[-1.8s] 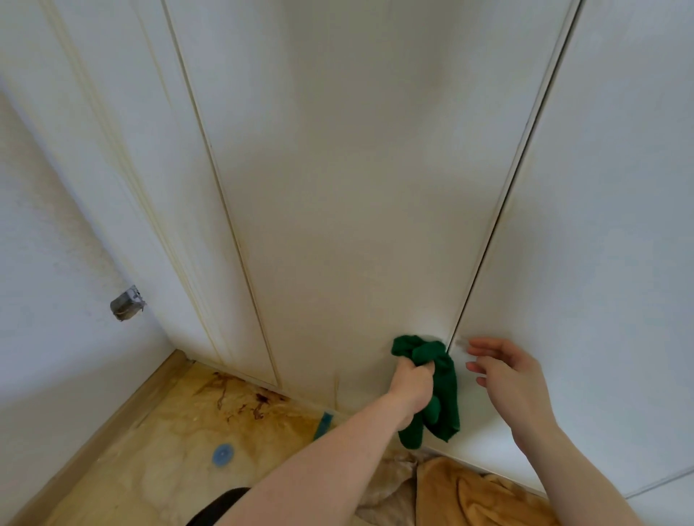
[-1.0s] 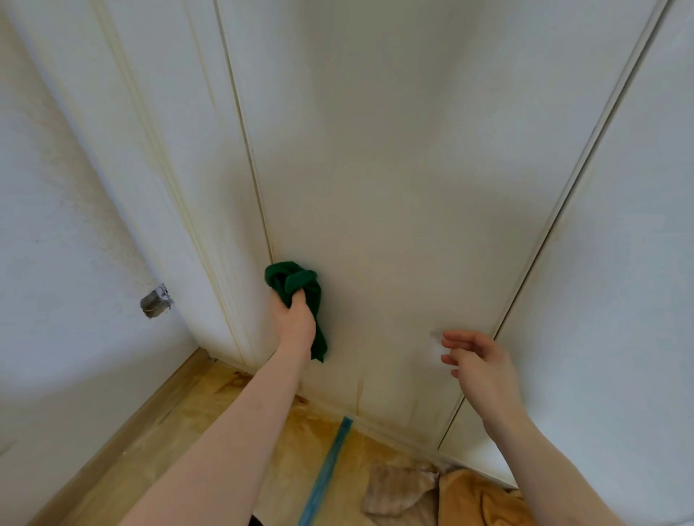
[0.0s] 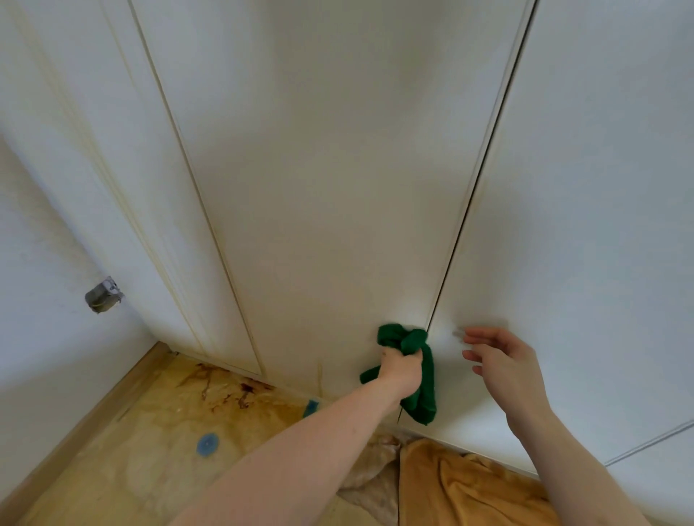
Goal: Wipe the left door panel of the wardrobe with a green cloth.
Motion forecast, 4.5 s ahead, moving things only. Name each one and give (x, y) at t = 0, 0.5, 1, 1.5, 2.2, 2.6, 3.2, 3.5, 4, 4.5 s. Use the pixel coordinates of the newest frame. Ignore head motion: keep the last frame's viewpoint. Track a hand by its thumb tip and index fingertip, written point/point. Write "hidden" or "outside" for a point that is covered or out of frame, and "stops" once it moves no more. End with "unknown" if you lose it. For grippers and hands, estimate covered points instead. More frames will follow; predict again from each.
green cloth: (410, 368) (328, 368) (254, 338) (318, 366) (363, 384) (265, 319) (318, 326) (395, 341) (366, 374) (263, 326)
left hand: (414, 346)/(398, 347) (309, 342)/(304, 338) (262, 331)/(241, 321) (316, 353)/(302, 352) (354, 348)/(363, 355) (254, 296)/(240, 295) (330, 295)/(316, 301) (415, 317)/(390, 311) (366, 341)/(373, 349) (262, 317)/(252, 317)
right hand: (482, 351)/(466, 332) (426, 335)/(411, 320) (401, 331)/(384, 316) (434, 344)/(420, 326) (433, 337)/(419, 321) (414, 330)/(398, 313) (452, 339)/(435, 322) (479, 347)/(463, 328) (452, 341)/(436, 324) (403, 332)/(388, 319)

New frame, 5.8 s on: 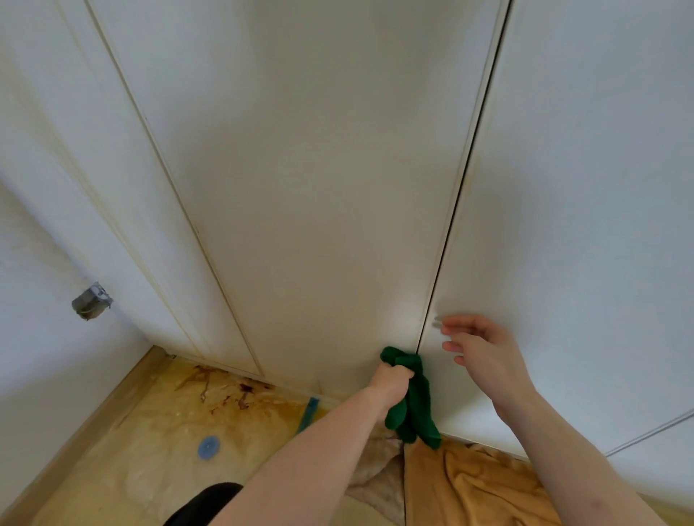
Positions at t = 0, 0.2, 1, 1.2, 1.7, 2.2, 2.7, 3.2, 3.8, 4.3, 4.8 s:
green cloth: (412, 396) (372, 395) (261, 338) (278, 348) (341, 372) (404, 396) (294, 371) (264, 353) (335, 392) (363, 397) (281, 366)
left hand: (412, 373)/(408, 374) (369, 360)/(371, 367) (261, 326)/(248, 325) (277, 327)/(264, 330) (343, 345)/(335, 347) (409, 364)/(403, 365) (283, 347)/(281, 350) (264, 355)/(252, 353) (333, 369)/(321, 370) (355, 368)/(357, 374) (265, 349)/(254, 349)
right hand: (459, 338)/(442, 322) (445, 334)/(429, 320) (376, 328)/(359, 317) (386, 331)/(369, 319) (438, 338)/(421, 324) (443, 333)/(426, 318) (426, 337)/(407, 322) (399, 341)/(382, 328) (417, 342)/(401, 331) (420, 339)/(403, 325) (387, 338)/(368, 325)

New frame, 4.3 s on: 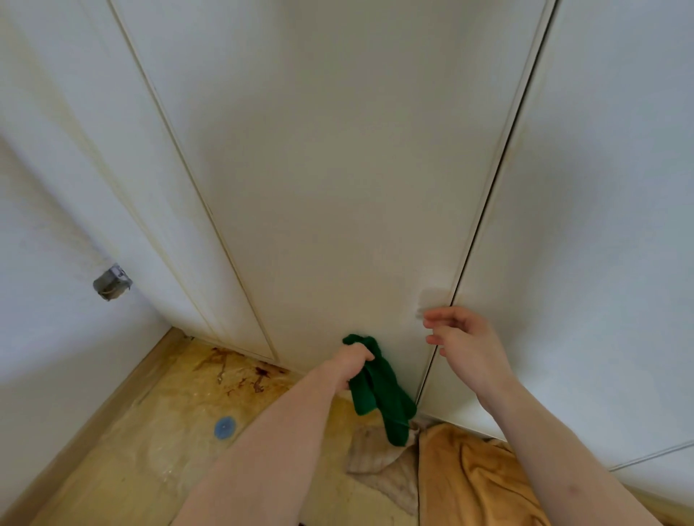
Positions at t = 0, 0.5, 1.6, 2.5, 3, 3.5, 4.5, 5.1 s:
green cloth: (378, 388) (295, 353) (400, 406) (308, 363) (375, 391) (383, 399) (325, 376) (409, 414)
left hand: (371, 358)/(372, 364) (279, 336)/(268, 335) (394, 383)/(393, 392) (299, 346)/(292, 348) (370, 369)/(366, 373) (373, 379)/(374, 381) (326, 374)/(322, 377) (416, 415)/(410, 403)
right hand: (442, 332)/(424, 316) (406, 329)/(387, 315) (417, 327)/(399, 310) (400, 324)/(382, 311) (439, 336)/(420, 320) (443, 333)/(425, 321) (406, 339)/(388, 329) (445, 347)/(424, 332)

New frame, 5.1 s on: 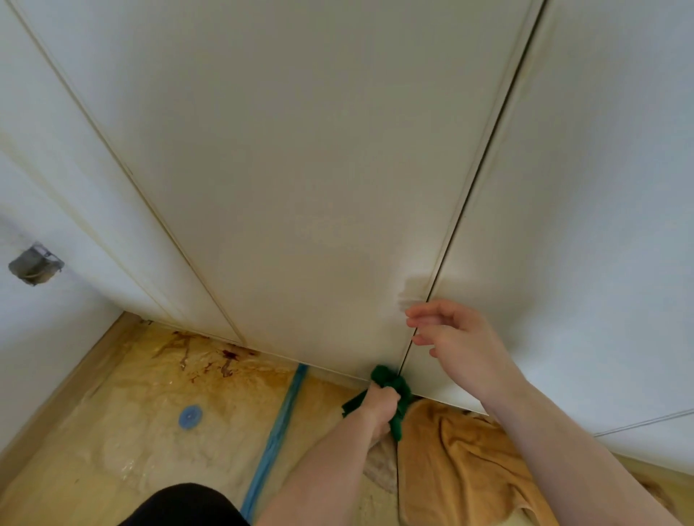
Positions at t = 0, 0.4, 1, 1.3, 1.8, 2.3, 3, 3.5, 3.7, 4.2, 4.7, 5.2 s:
green cloth: (388, 395) (331, 389) (391, 388) (389, 378) (290, 241) hidden hidden hidden hidden hidden hidden hidden
left hand: (396, 396)/(389, 383) (312, 382)/(306, 380) (387, 381)/(379, 372) (386, 363)/(380, 353) (281, 190)/(293, 182) unknown
right hand: (429, 331)/(404, 314) (418, 321)/(395, 309) (415, 324)/(391, 308) (436, 338)/(417, 314) (448, 315)/(381, 269) unknown

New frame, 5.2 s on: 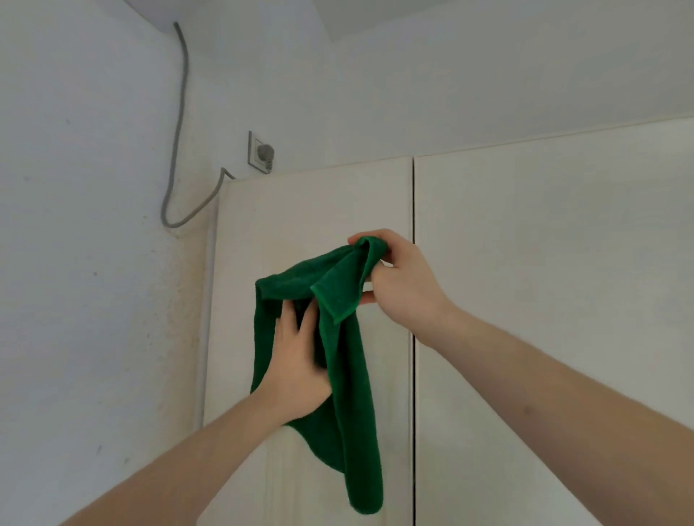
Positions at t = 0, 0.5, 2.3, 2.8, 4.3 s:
green cloth: (327, 347) (259, 279) hidden (305, 310) (275, 310)
left hand: (346, 348)/(329, 299) (249, 231)/(271, 231) unknown
right hand: (375, 267)/(351, 247) (450, 256)/(430, 228) (471, 259)/(462, 228) (467, 259)/(457, 231) (468, 262)/(457, 235)

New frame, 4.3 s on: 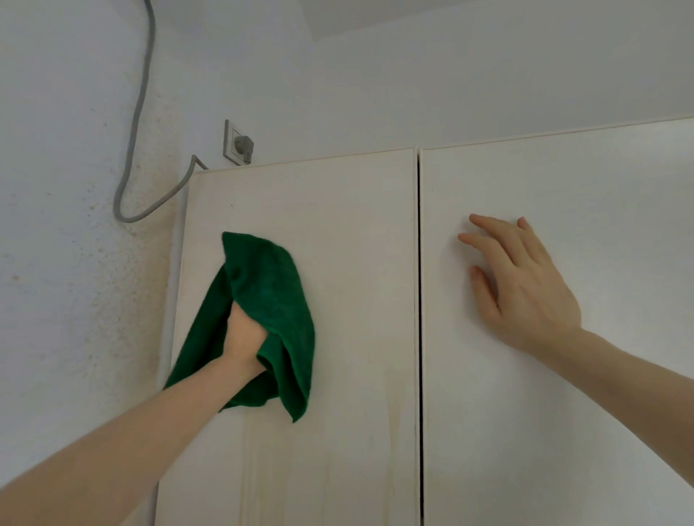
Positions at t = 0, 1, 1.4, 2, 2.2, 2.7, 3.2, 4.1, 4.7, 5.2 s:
green cloth: (255, 323) (251, 293) (236, 351) (387, 360) (376, 341) (228, 344) (314, 365) (259, 325) (287, 367) (400, 375)
left hand: (258, 282)/(272, 286) (244, 240)/(275, 245) (240, 310)/(261, 314) (396, 314)/(390, 323) (375, 289)/(360, 287) (234, 284)/(257, 290) (323, 325)/(344, 337) (292, 277)/(281, 272) (287, 329)/(316, 335) (392, 346)/(385, 304)

